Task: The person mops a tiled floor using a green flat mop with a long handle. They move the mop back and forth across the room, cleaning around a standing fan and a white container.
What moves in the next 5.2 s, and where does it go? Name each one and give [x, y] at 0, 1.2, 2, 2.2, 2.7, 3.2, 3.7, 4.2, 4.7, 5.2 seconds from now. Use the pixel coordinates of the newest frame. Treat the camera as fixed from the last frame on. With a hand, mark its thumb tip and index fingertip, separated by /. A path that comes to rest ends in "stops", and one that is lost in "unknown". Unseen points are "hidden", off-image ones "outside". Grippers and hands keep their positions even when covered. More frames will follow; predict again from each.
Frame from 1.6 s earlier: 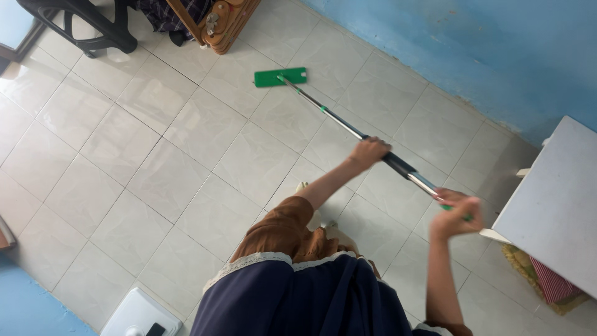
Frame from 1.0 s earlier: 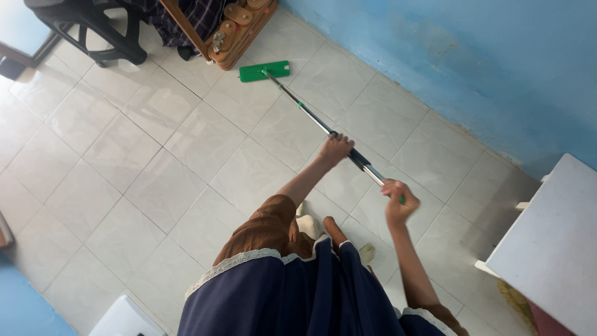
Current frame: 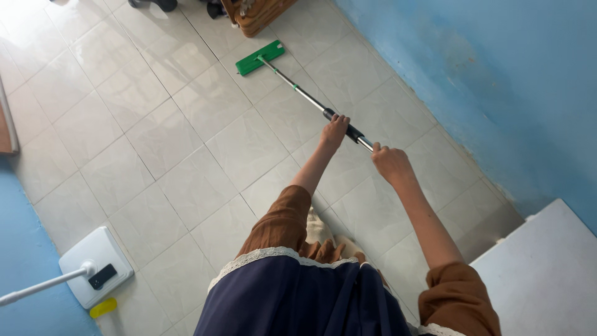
green flat mop with long handle: [312, 101] [363, 141] [304, 112] [327, 141] [359, 166] [281, 113] [289, 123] [370, 166] [326, 136] [254, 124]
left hand: [342, 128]/[346, 122] [406, 174]/[418, 165] [347, 149]/[347, 137] [383, 178]/[383, 167] [430, 202]/[429, 188] [316, 144]/[321, 129] [331, 149]/[336, 138] [455, 194]/[454, 184] [386, 151]/[390, 141] [291, 149]/[293, 140]
right hand: [380, 152]/[382, 151] [471, 213]/[476, 199] [384, 161]/[382, 157] [432, 195]/[429, 182] [491, 230]/[485, 207] [350, 152]/[352, 149] [373, 165]/[370, 154] [535, 223]/[525, 202] [447, 171]/[438, 152] [323, 165]/[312, 152]

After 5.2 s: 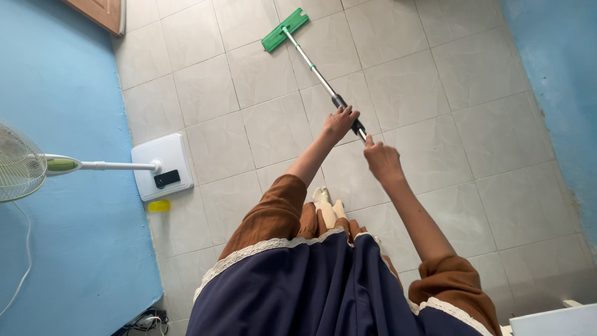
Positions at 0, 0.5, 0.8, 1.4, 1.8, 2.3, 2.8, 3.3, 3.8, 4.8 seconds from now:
green flat mop with long handle: [325, 83] [370, 137] [389, 152] [307, 90] [280, 72] [323, 126] [370, 165] [282, 121] [248, 96] [284, 148]
left hand: [351, 122]/[356, 113] [425, 190]/[430, 175] [465, 204]/[468, 188] [341, 128]/[345, 116] [302, 118]/[314, 105] [360, 156]/[365, 152] [428, 203]/[437, 194] [318, 147]/[323, 142] [284, 138]/[293, 133] [335, 170]/[336, 169]
right hand: [379, 151]/[373, 133] [479, 241]/[469, 207] [531, 254]/[526, 227] [364, 151]/[362, 135] [323, 127]/[321, 115] [414, 206]/[395, 175] [526, 267]/[517, 241] [348, 191]/[345, 168] [300, 160]/[295, 137] [384, 209]/[369, 184]

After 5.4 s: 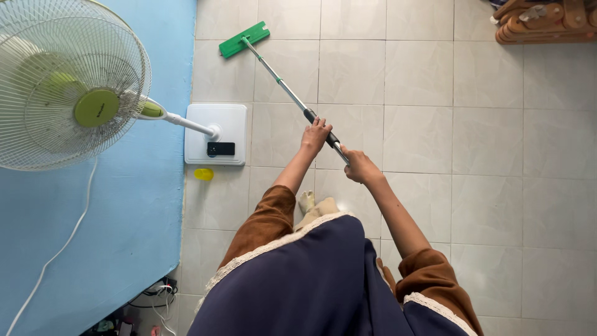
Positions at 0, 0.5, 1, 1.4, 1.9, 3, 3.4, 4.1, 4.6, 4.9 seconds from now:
green flat mop with long handle: [294, 97] [325, 142] [296, 104] [282, 102] [300, 124] [403, 162] [370, 153] [349, 160] [374, 187] [324, 166]
left hand: [323, 134]/[328, 129] [374, 177]/[375, 171] [334, 128]/[340, 120] [319, 131]/[323, 124] [341, 154]/[347, 146] [467, 195]/[466, 185] [421, 167]/[423, 158] [383, 153]/[377, 156] [414, 188]/[409, 188] [354, 158]/[349, 161]
right hand: [351, 168]/[342, 144] [424, 220]/[404, 191] [374, 155]/[362, 134] [357, 157]/[343, 136] [385, 186]/[369, 164] [571, 254]/[551, 224] [533, 220]/[507, 193] [543, 208]/[525, 217] outside [490, 215]/[476, 226]

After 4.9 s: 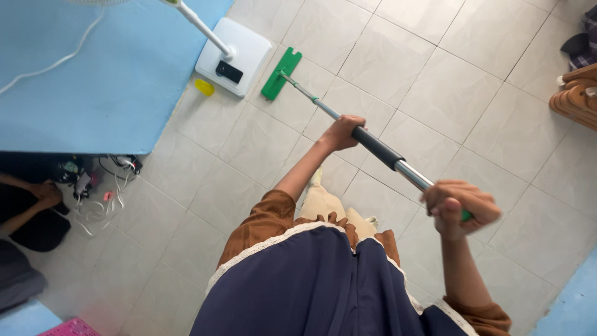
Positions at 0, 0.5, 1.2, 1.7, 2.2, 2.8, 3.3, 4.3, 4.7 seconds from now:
green flat mop with long handle: [331, 113] [353, 130] [343, 161] [311, 180] [310, 254] [273, 145] [197, 138] [307, 137] [295, 139]
left hand: [365, 129]/[358, 129] [379, 154]/[379, 151] [369, 180]/[370, 178] [338, 199]/[335, 198] [330, 271]/[329, 270] [286, 169]/[294, 145] [127, 179]/[135, 187] [213, 131]/[209, 139] [184, 134]/[191, 133]
right hand: [462, 203]/[444, 217] [518, 223]/[493, 244] [510, 292]/[489, 303] outside outside [236, 219]/[241, 232] [181, 177]/[170, 135] [290, 137]/[297, 126] [272, 139]/[278, 134]

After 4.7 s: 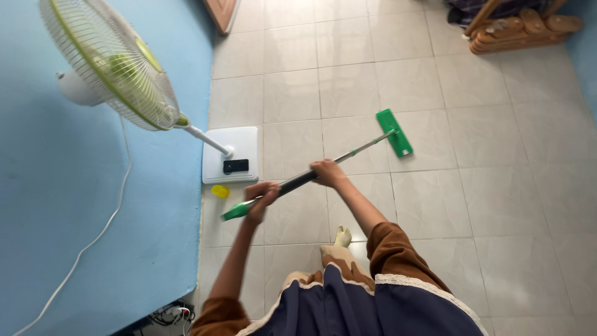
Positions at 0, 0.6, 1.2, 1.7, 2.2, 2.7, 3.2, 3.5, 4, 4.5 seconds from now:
green flat mop with long handle: [341, 159] [319, 155] [377, 135] [341, 138] [393, 131] [431, 127] [390, 125] [428, 130] [485, 132] [419, 147]
left hand: [272, 192]/[274, 190] [229, 171]/[224, 176] [322, 146]/[319, 148] [250, 145]/[247, 143] [325, 129]/[327, 133] [375, 124]/[384, 121] [311, 109]/[303, 116] [358, 120]/[353, 126] [428, 135]/[423, 139] [346, 145]/[345, 147]
right hand: [313, 178]/[316, 172] [293, 169]/[295, 166] [340, 152]/[345, 142] [300, 145]/[303, 145] [358, 142]/[358, 136] [389, 135]/[393, 132] [332, 123]/[337, 121] [376, 135]/[380, 126] [437, 145]/[440, 139] [360, 149]/[361, 149]

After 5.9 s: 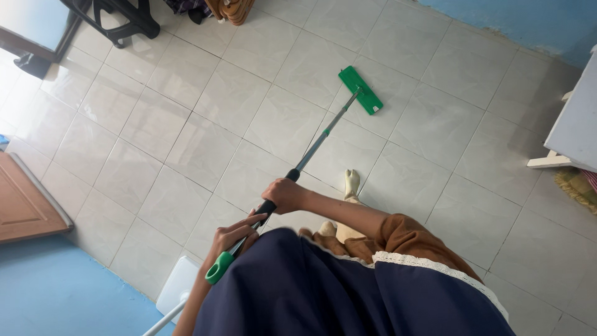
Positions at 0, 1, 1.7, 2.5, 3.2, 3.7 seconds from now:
green flat mop with long handle: [311, 152] [347, 94] [302, 163] [375, 84] [302, 165] [363, 116]
left hand: [257, 233]/[255, 239] [312, 158]/[311, 157] [209, 265]/[210, 236] [320, 154]/[321, 138] [212, 255]/[208, 236] [310, 189]/[305, 172]
right hand: [266, 207]/[274, 203] [323, 133]/[320, 130] [248, 211]/[257, 211] [347, 120]/[345, 118] [251, 210]/[256, 206] [330, 161]/[328, 149]

